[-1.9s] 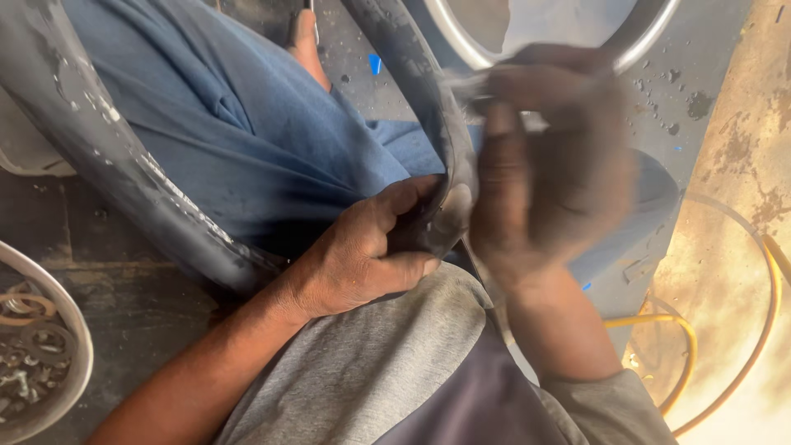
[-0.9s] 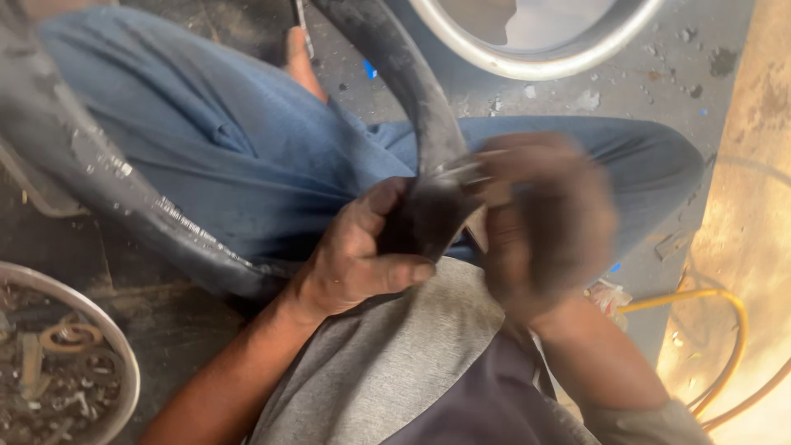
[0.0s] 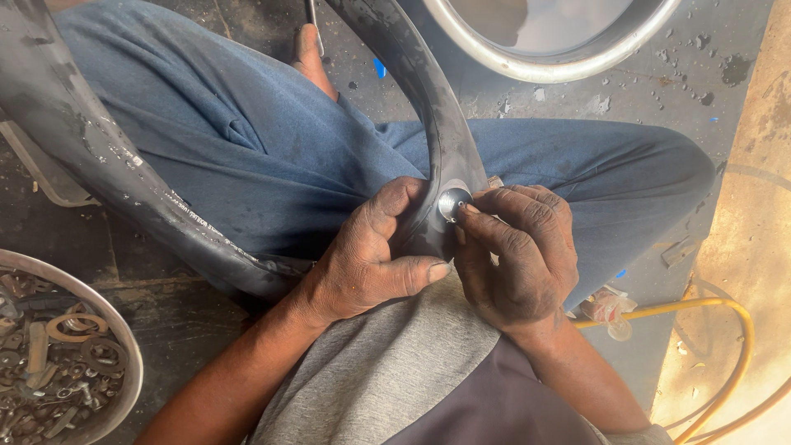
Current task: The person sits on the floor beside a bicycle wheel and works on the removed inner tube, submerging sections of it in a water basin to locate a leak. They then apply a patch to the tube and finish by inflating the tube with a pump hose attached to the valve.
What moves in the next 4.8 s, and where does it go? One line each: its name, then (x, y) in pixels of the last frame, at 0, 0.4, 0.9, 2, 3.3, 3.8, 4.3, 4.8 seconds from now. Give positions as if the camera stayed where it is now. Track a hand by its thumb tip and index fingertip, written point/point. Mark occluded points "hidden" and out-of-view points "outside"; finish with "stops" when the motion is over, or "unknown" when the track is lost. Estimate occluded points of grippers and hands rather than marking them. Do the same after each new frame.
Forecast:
black rubber inner tube: (450, 161) (450, 152) (456, 144) (456, 136) (451, 132) (444, 131) (363, 96) (224, 149)
small round tube patch: (455, 204) (446, 199) (448, 186) (436, 175) (433, 171) (425, 169) (346, 139) (186, 186)
round steel water basin: (550, 19) (550, 19) (550, 19) (550, 19) (550, 19) (550, 19) (550, 19) outside
left hand: (439, 276)/(452, 200) (426, 272)/(450, 197) (442, 237)/(435, 148) (429, 225)/(438, 153) (424, 214)/(437, 151) (423, 213)/(429, 146) (338, 180)/(352, 134) (176, 189)/(184, 183)
right hand: (455, 221)/(468, 206) (439, 231)/(452, 209) (477, 193)/(449, 170) (427, 191)/(434, 160) (455, 167)/(442, 154) (422, 179)/(424, 160) (400, 142)/(378, 136) (494, 31)/(467, 37)

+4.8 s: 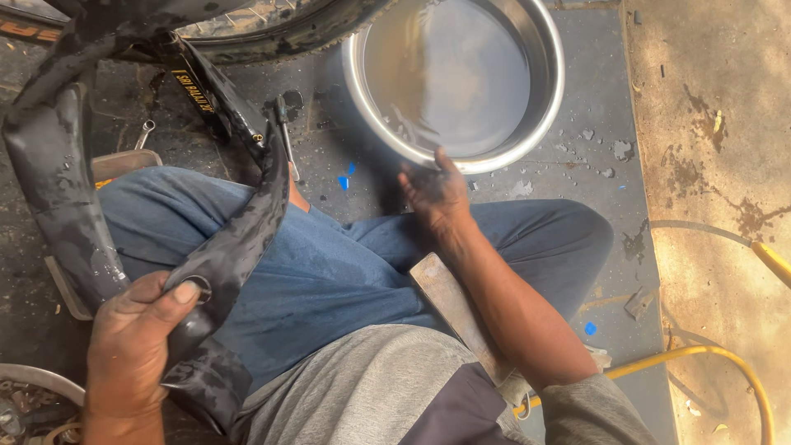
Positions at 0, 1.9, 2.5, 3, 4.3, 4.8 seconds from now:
black rubber inner tube: (229, 253) (180, 126) stops
small round tube patch: (195, 290) hidden hidden (220, 276) stops
round steel water basin: (452, 74) (492, 68) stops
spoked bicycle wheel with black tyre and orange reflectors: (235, 22) outside outside outside outside outside
left hand: (188, 287)/(195, 284) (335, 84)/(333, 40) (313, 63)/(298, 16) (305, 69)/(294, 34) (303, 56)/(299, 42) (287, 75)/(291, 56)
right hand: (439, 148)/(421, 154) outside outside (330, 58)/(330, 52) outside (312, 67)/(321, 68)

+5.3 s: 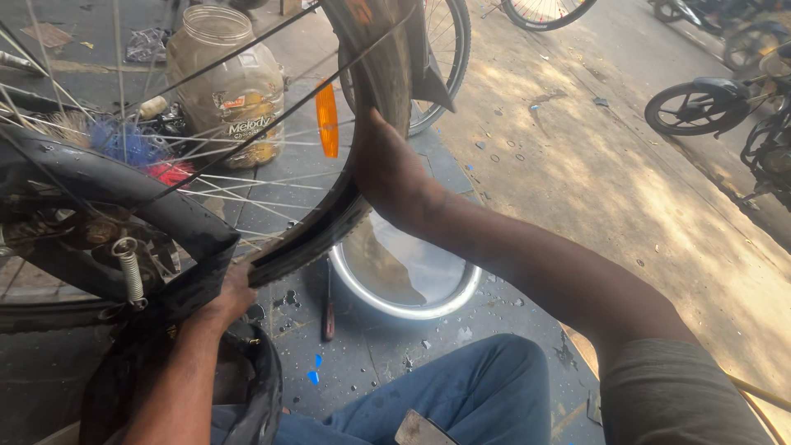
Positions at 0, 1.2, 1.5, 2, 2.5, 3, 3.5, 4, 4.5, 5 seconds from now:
spoked bicycle wheel with black tyre and orange reflectors: (111, 198) (145, 188) (149, 194) (156, 208) (153, 178) (166, 213) (152, 194) (154, 192) (154, 195) (147, 182)
left hand: (250, 289)/(246, 272) (248, 288)/(248, 277) (237, 281)/(237, 269) (239, 285)/(238, 274) (234, 275)/(232, 262) (241, 286)/(239, 276) (236, 279)/(234, 268) (246, 288)/(246, 279) (248, 286)/(248, 277) (233, 269)/(231, 256)
right hand: (374, 173)/(379, 162) (318, 257)/(319, 253) (277, 286)/(273, 262) (355, 149)/(356, 126) (270, 284)/(266, 265) (363, 169)/(364, 166) (275, 281)/(271, 267) (313, 257)/(312, 254) (340, 218)/(343, 219) (290, 266)/(279, 249)

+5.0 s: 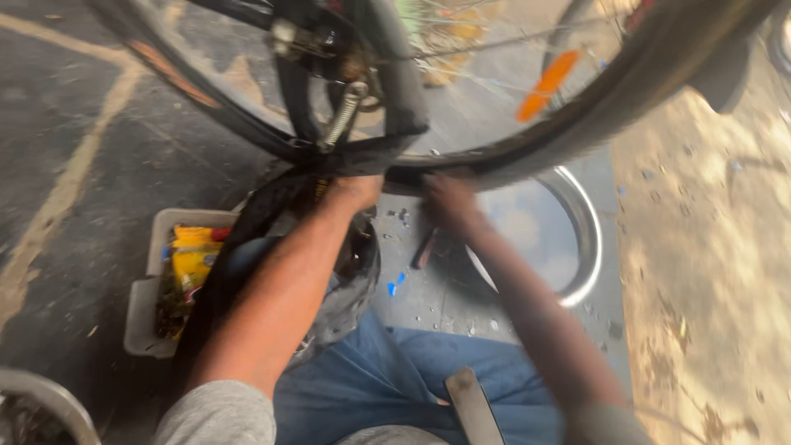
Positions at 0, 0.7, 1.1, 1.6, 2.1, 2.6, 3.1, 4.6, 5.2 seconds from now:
spoked bicycle wheel with black tyre and orange reflectors: (358, 59) (361, 57) (371, 60) (374, 48) (361, 47) (365, 67) (369, 90) (361, 76) (370, 71)
left hand: (380, 170)/(382, 158) (385, 164)/(387, 154) (389, 159)/(391, 150) (390, 152)/(392, 141) (398, 149)/(400, 130) (382, 194)/(386, 187) (383, 164)/(385, 151) (369, 188)/(375, 173) (414, 196)/(416, 194)
right hand: (426, 192)/(424, 173) (405, 189)/(405, 187) (550, 157)/(546, 135) (427, 182)/(430, 168) (532, 149)/(528, 135) (437, 191)/(439, 185) (549, 157)/(554, 146) (419, 202)/(424, 189) (562, 224)/(540, 212)

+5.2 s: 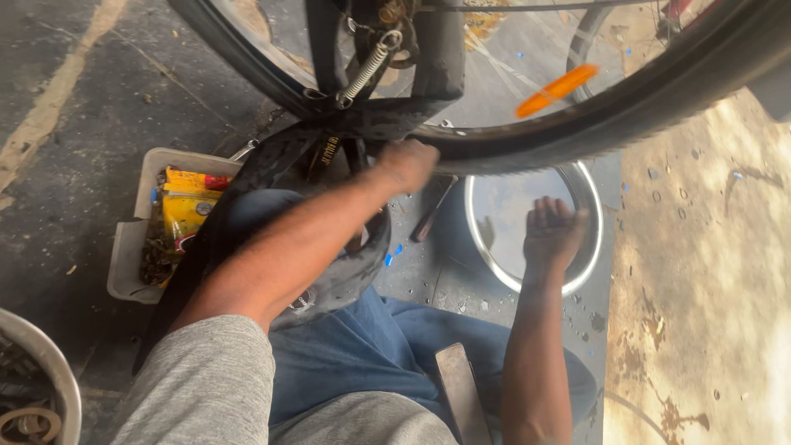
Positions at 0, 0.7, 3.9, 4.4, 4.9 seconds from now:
black rubber inner tube: (272, 155) (272, 155) (579, 128) (513, 125) outside
left hand: (423, 165)/(425, 163) (394, 225)/(405, 178) unknown
right hand: (572, 213)/(550, 198) (537, 241)/(509, 235) (691, 236)/(728, 227) outside (659, 129)/(670, 123)

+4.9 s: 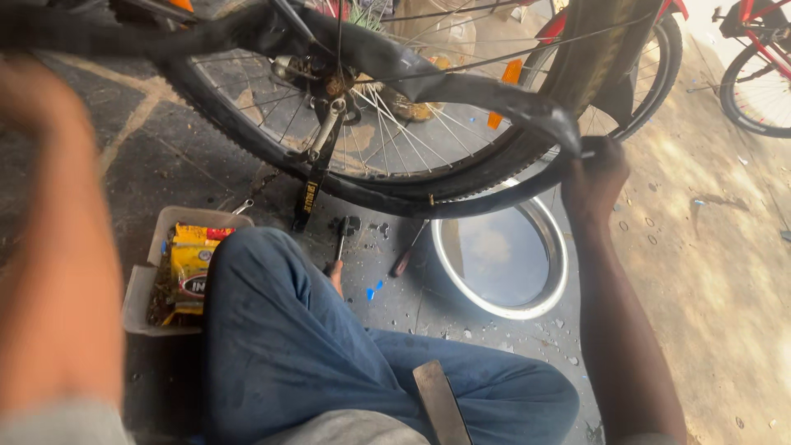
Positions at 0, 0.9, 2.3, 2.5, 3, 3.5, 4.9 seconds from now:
black rubber inner tube: (402, 68) (509, 99) (520, 106) (519, 101) (530, 116) (527, 113) (521, 121)
spoked bicycle wheel with black tyre and orange reflectors: (346, 80) (370, 106) (379, 127) (375, 126) (395, 131) (396, 130) (374, 117)
right hand: (572, 144)/(581, 139) (481, 176)/(467, 161) (453, 221)/(443, 200) (443, 223)/(443, 207) (449, 229)/(444, 205) (443, 232)/(444, 207) (483, 197)/(455, 192)

